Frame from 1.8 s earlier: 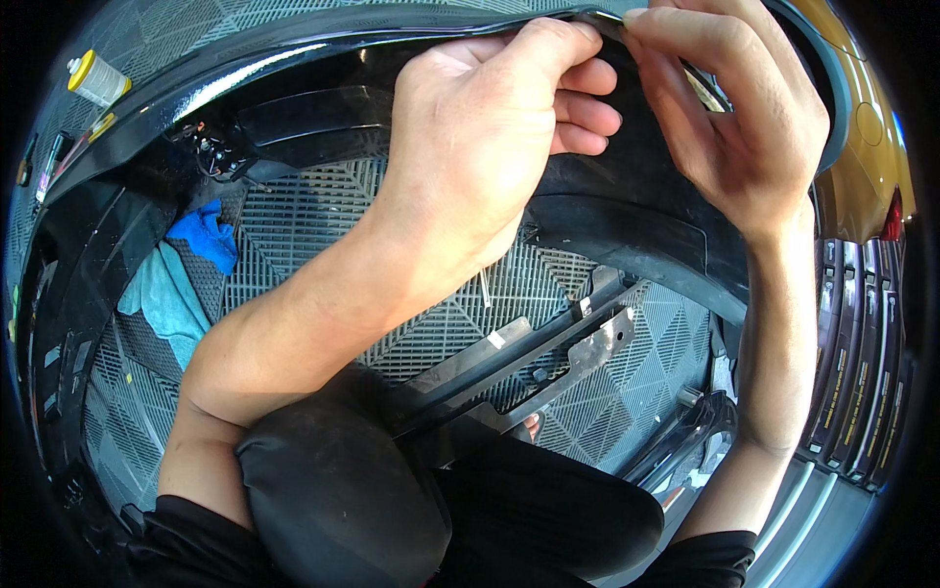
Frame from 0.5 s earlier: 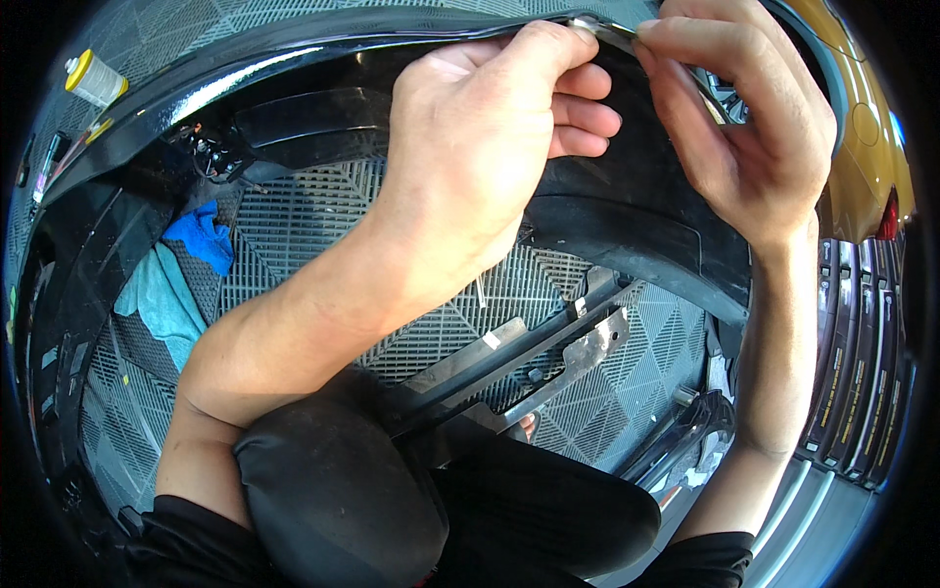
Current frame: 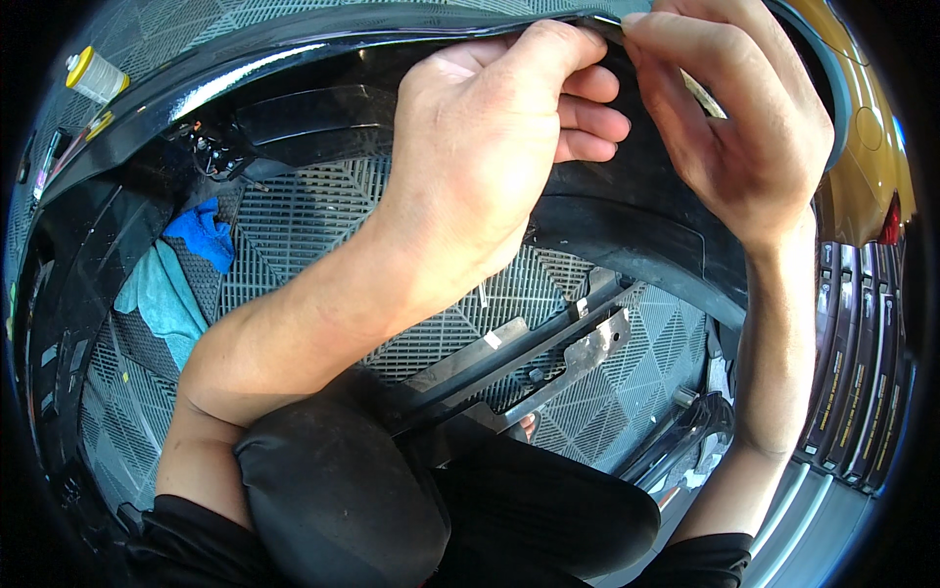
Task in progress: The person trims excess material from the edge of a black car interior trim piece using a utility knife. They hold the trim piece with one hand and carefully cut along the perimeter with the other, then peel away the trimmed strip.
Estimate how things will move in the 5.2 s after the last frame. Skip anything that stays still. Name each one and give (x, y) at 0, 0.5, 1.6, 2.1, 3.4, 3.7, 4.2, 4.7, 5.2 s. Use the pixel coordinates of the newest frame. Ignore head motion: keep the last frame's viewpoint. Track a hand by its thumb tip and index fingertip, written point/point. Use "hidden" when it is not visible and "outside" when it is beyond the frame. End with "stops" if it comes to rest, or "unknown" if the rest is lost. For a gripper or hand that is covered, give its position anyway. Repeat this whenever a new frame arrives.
flat razor blade: (608, 22) (626, 32) (606, 26) (625, 30) (599, 24) (611, 26) (630, 32) (684, 51) (712, 97)
whitish adhesive tape strip: (586, 24) hidden (593, 32) (594, 32) (591, 31) (593, 30) (593, 36) (610, 40) (565, 40)
right hand: (648, 38)/(653, 22) (668, 55)/(659, 42) (654, 54)/(645, 34) (665, 58)/(657, 46) (641, 49)/(639, 34) (658, 60)/(655, 39) (669, 51)/(673, 42) (694, 78)/(696, 35) (697, 115)/(728, 109)

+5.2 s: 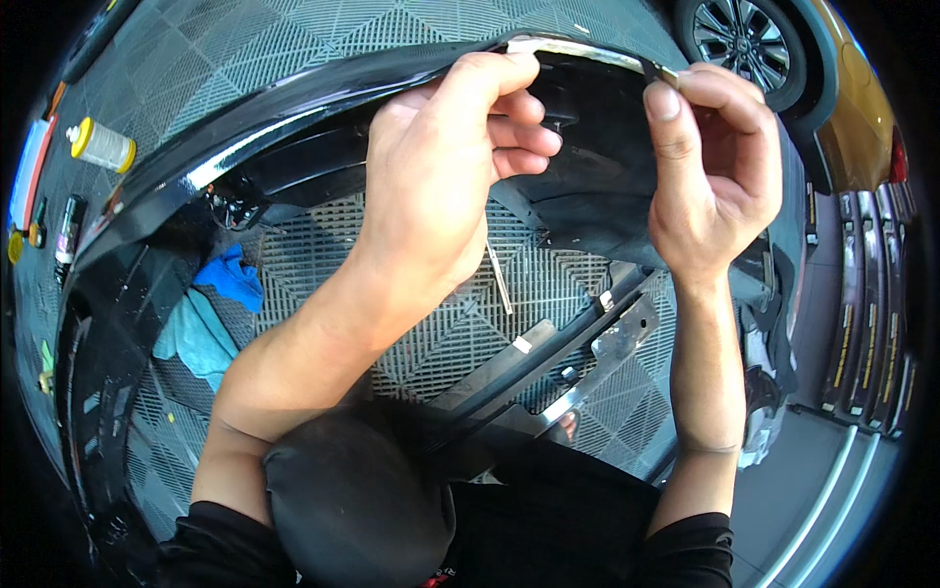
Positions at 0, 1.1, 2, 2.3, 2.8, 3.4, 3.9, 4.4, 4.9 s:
flat razor blade: (661, 73) (693, 254) (760, 263) (788, 254) (804, 254) (738, 191) (737, 177) (660, 217) (612, 299)
whitish adhesive tape strip: (526, 47) (722, 147) (722, 147) (722, 147) (726, 148) (730, 150) (729, 149) (726, 136) (703, 109)
left hand: (510, 60)/(528, 82) (448, 247)/(420, 262) (519, 288)/(491, 274) (676, 236)/(677, 213) (724, 172)/(696, 121) (733, 150)/(691, 117) (737, 148)/(694, 124) (733, 134)/(695, 107) (727, 110)/(697, 79)
right hand: (651, 95)/(679, 82) (625, 241)/(628, 235) (657, 218)/(656, 215) (708, 196)/(710, 194) (705, 201)/(699, 198) (712, 173)/(701, 163) (712, 159)/(708, 159) (606, 187)/(604, 185) (566, 294)/(568, 290)

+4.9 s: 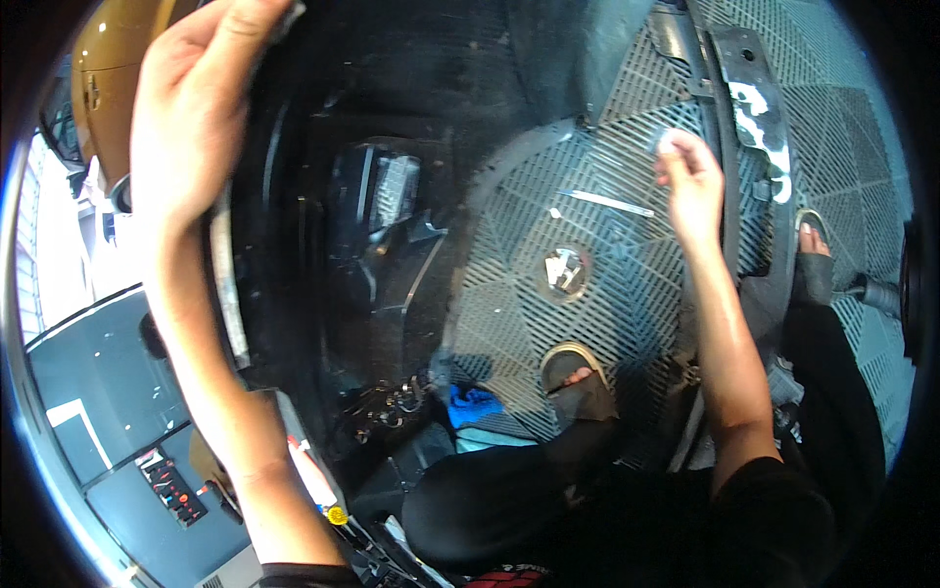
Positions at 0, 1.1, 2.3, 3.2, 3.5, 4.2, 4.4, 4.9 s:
flat razor blade: (660, 143) (606, 237) stops
silver utility knife: (609, 203) (588, 198) (358, 32) (370, 26) (358, 42) (357, 44) (353, 48) (335, 62)
whitish adhesive tape strip: (291, 15) hidden outside outside outside outside outside outside
left hand: (259, 1)/(271, 9) outside outside outside outside outside outside/(310, 1) outside/(302, 4)
right hand: (662, 145)/(660, 136) (613, 211)/(618, 195) (352, 90)/(355, 75) (366, 75)/(369, 62) (361, 89)/(361, 73) (356, 90)/(357, 71) (346, 93)/(342, 79) (334, 107)/(325, 106)

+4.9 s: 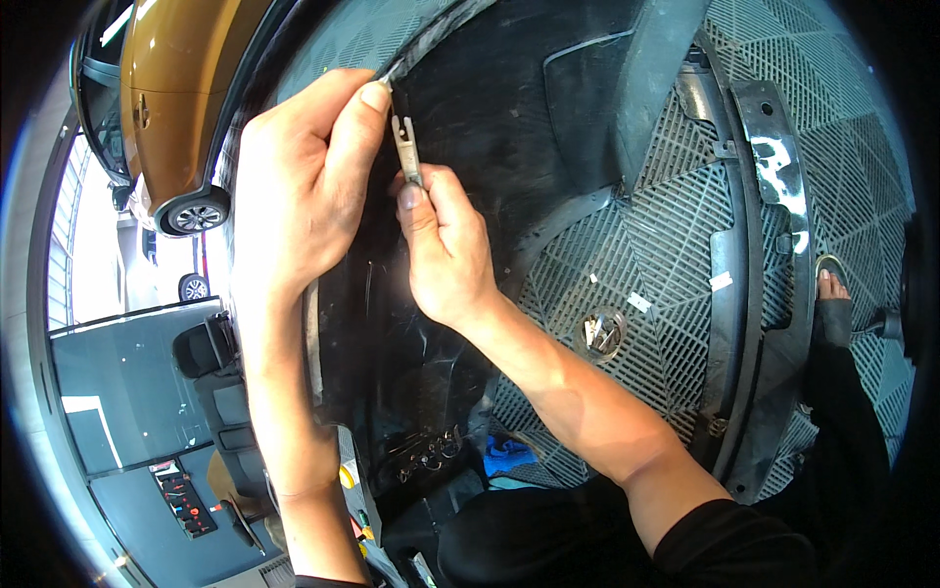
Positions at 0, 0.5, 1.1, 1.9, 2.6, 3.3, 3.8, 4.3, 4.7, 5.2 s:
silver utility knife: (405, 147) (415, 137) (401, 153) (422, 132) (418, 131) (406, 143) (435, 187) (413, 135) (399, 143) (395, 154)
right hand: (405, 189)/(395, 184) (412, 180)/(398, 176) (397, 193)/(386, 192) (424, 166)/(408, 172) (411, 164)/(406, 177) (394, 181)/(397, 199) (436, 221)/(419, 238) (413, 171)/(401, 179) (391, 177)/(383, 194) (392, 191)/(380, 215)

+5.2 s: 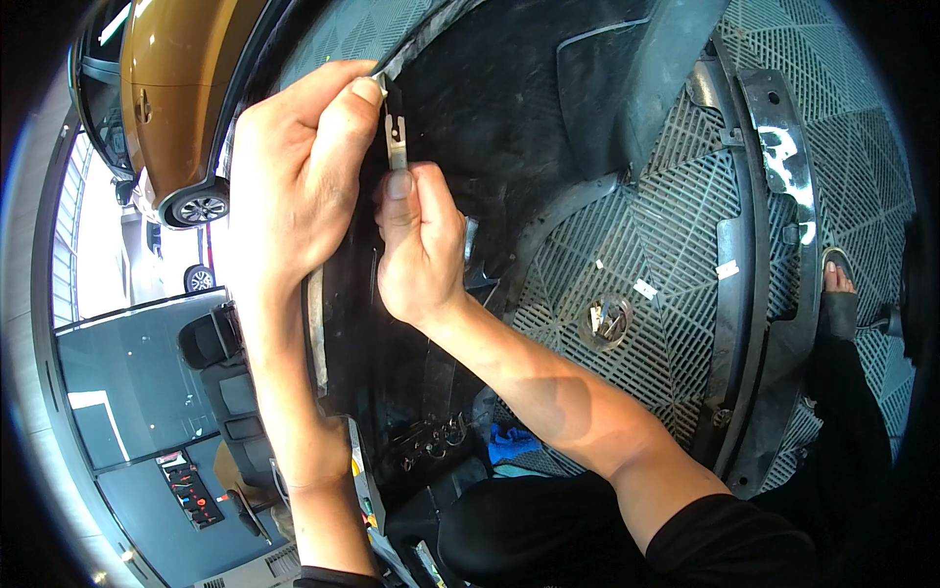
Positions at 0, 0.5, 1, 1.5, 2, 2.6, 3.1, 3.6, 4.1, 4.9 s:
silver utility knife: (397, 138) (410, 119) (399, 126) (400, 127) (394, 134) (399, 142) (405, 128) (403, 123) (398, 119) (399, 97)
whitish adhesive tape strip: (379, 82) (376, 91) (371, 90) (373, 89) (376, 88) (363, 79) (345, 96) (349, 98) (354, 96) (363, 94)
left hand: (365, 83)/(379, 79) (364, 85)/(376, 82) (357, 81)/(374, 78) (360, 83)/(373, 78) (359, 84)/(377, 77) (398, 79)/(382, 86) (377, 97)/(344, 157) (354, 98)/(348, 147) stops
right hand: (394, 176)/(382, 200) (410, 158)/(391, 178) (403, 165)/(385, 182) (397, 164)/(389, 168) (384, 173)/(385, 185) (395, 173)/(389, 165) (402, 158)/(393, 175) (394, 148)/(387, 161) (386, 142)/(390, 159) (390, 113)/(400, 166)

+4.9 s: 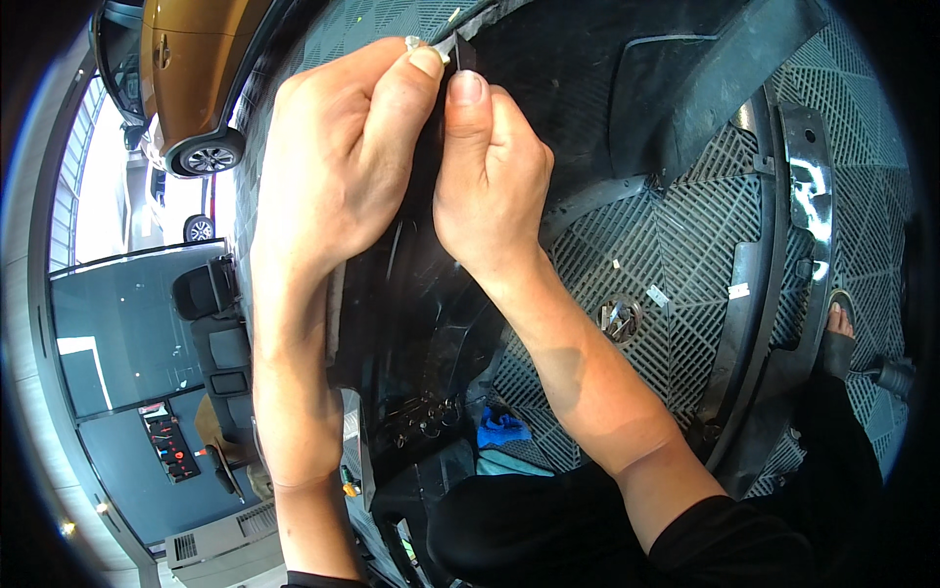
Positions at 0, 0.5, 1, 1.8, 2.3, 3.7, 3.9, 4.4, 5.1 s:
silver utility knife: (464, 62) (454, 66) (445, 76) (450, 80) (445, 83) (446, 81) (445, 81) (443, 82) (450, 80)
whitish adhesive tape strip: (432, 50) (431, 50) (427, 55) (422, 67) stops
left hand: (428, 52)/(410, 103) (420, 49)/(412, 98) (414, 52)/(414, 94) (416, 63)/(413, 76) (411, 67)/(420, 77) (406, 74)/(419, 85) stops
right hand: (456, 77)/(451, 135) (452, 84)/(427, 119) (434, 91)/(438, 143) (445, 99)/(435, 148) (443, 101)/(427, 149) (434, 100)/(438, 149) (430, 100)/(441, 150) (431, 98)/(437, 146) (439, 97)/(441, 142)

